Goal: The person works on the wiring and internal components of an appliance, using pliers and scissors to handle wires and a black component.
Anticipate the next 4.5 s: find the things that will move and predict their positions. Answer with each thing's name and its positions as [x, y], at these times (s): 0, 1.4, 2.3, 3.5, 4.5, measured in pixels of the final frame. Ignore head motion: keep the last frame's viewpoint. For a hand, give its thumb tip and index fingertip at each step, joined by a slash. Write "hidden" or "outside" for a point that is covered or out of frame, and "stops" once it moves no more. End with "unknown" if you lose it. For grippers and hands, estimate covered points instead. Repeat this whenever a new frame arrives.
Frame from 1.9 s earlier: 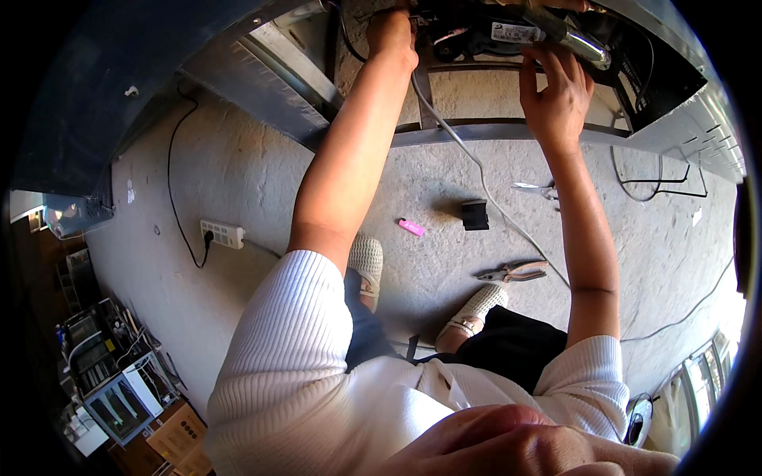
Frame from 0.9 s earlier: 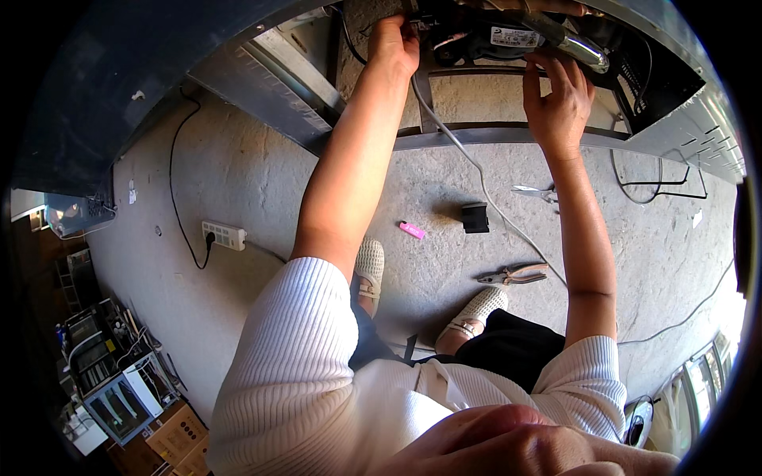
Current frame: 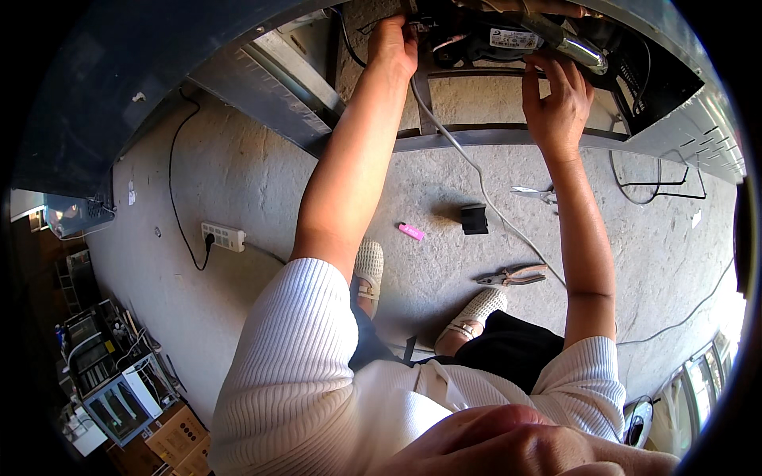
metal scissors: [539, 193] [539, 193] [542, 186] [457, 174] [439, 154]
thin dark appliance wire: [412, 24] hidden [395, 65] [414, 52] [410, 58]
left hand: [397, 11]/[400, 9] outside [382, 70]/[399, 69] [405, 62]/[423, 62] [400, 64]/[417, 64]
right hand: [530, 68]/[531, 58] [592, 152]/[591, 141] [561, 191]/[558, 181] [472, 236]/[422, 225] [484, 199]/[402, 203]

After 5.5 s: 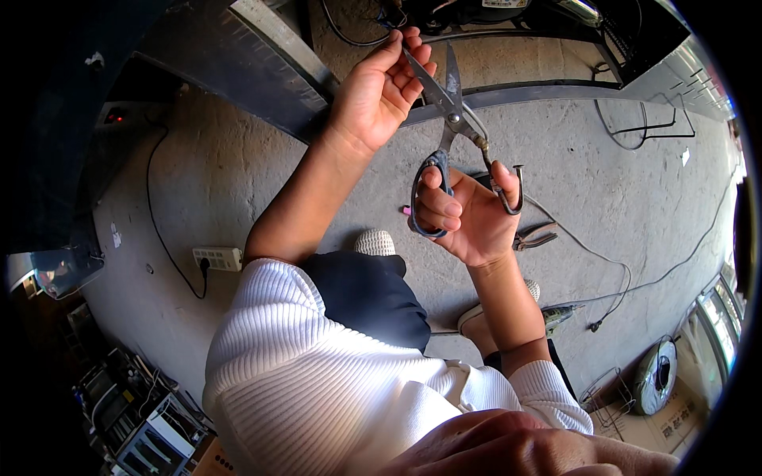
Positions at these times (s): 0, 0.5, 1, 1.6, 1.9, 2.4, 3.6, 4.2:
metal scissors: [455, 120] [464, 126] [459, 136] [487, 145] [532, 201] [555, 207] stops
pliers with orange and black handles: [524, 239] [524, 239] [524, 239] [524, 239] [524, 239] [518, 244] [461, 122] [431, 112]
thin dark appliance wire: [399, 27] [402, 30] [410, 33] [405, 30] [405, 30] [405, 28] [413, 28] [418, 35]
left hand: [390, 36]/[410, 32] [404, 38]/[414, 36] [411, 40]/[421, 39] [401, 36]/[409, 35] [399, 36]/[411, 36] [397, 35]/[409, 35] [405, 35]/[415, 32] [409, 40]/[424, 35]
right hand: [512, 159]/[433, 176] [514, 157]/[442, 172] [482, 177]/[419, 177] [466, 168]/[482, 157] [544, 214]/[552, 201] [521, 255]/[516, 232] [463, 179]/[443, 169] [460, 173]/[431, 152]

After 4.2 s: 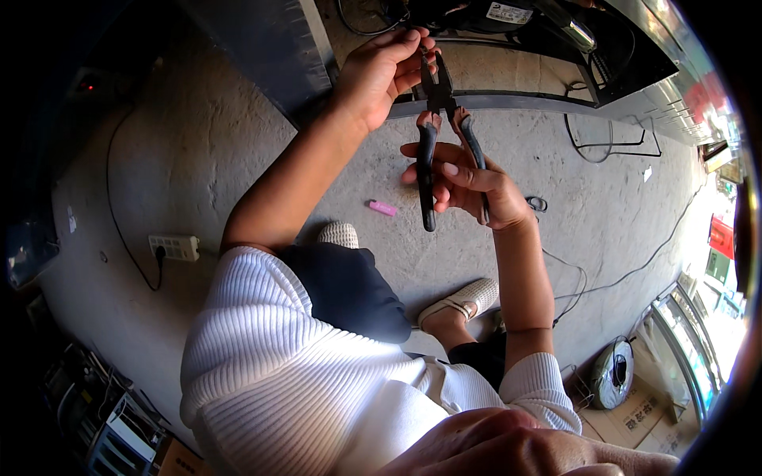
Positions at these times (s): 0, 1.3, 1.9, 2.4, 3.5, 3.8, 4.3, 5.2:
pliers with orange and black handles: [442, 105] [443, 104] [441, 107] [443, 109] [455, 126] [466, 241] [475, 249] [475, 249]
thin dark appliance wire: [419, 33] [421, 38] [423, 41] [425, 42] [423, 38] [413, 34] [392, 19] outside
left hand: [411, 36]/[424, 33] [415, 39]/[426, 37] [421, 41]/[430, 41] [423, 42]/[432, 42] [414, 34]/[421, 38] [405, 31]/[409, 35] [384, 17]/[384, 17] outside
right hand: [447, 168]/[415, 146] [458, 161]/[425, 149] [452, 169]/[413, 155] [456, 171]/[414, 157] [472, 204]/[420, 168] [485, 264]/[482, 239] [480, 200]/[476, 179] [508, 50]/[505, 39]

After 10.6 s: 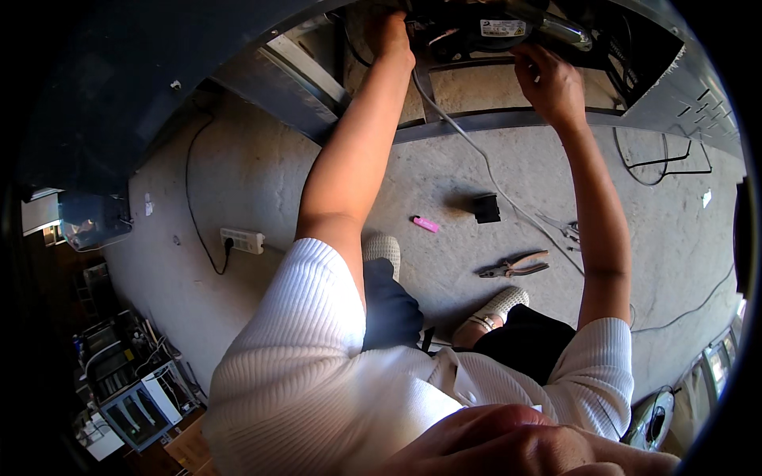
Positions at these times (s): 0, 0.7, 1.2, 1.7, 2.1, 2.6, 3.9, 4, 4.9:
thin dark appliance wire: [407, 20] [410, 33] [412, 42] [401, 47] [406, 43] [404, 40] [418, 60] stops
left hand: [398, 15]/[397, 17] [397, 4]/[399, 5] [390, 20]/[392, 22] [390, 40]/[390, 47] [393, 40]/[396, 45] [390, 42]/[397, 39] [412, 54]/[407, 52] [414, 54]/[410, 53] [418, 51]/[413, 55]

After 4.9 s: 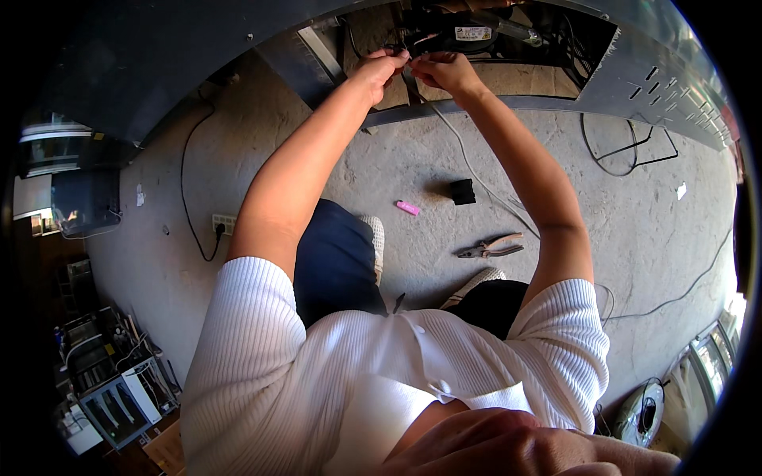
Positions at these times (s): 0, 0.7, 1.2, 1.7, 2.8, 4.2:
thin dark appliance wire: [410, 59] [394, 38] [399, 34] stops
left hand: [408, 52]/[404, 55] [390, 33]/[390, 31] [389, 24]/[391, 24] [396, 24]/[396, 24] [388, 23]/[387, 25] [387, 25]/[386, 27]
right hand: [411, 61]/[411, 64] [453, 53]/[457, 52] [503, 50]/[500, 43] stops

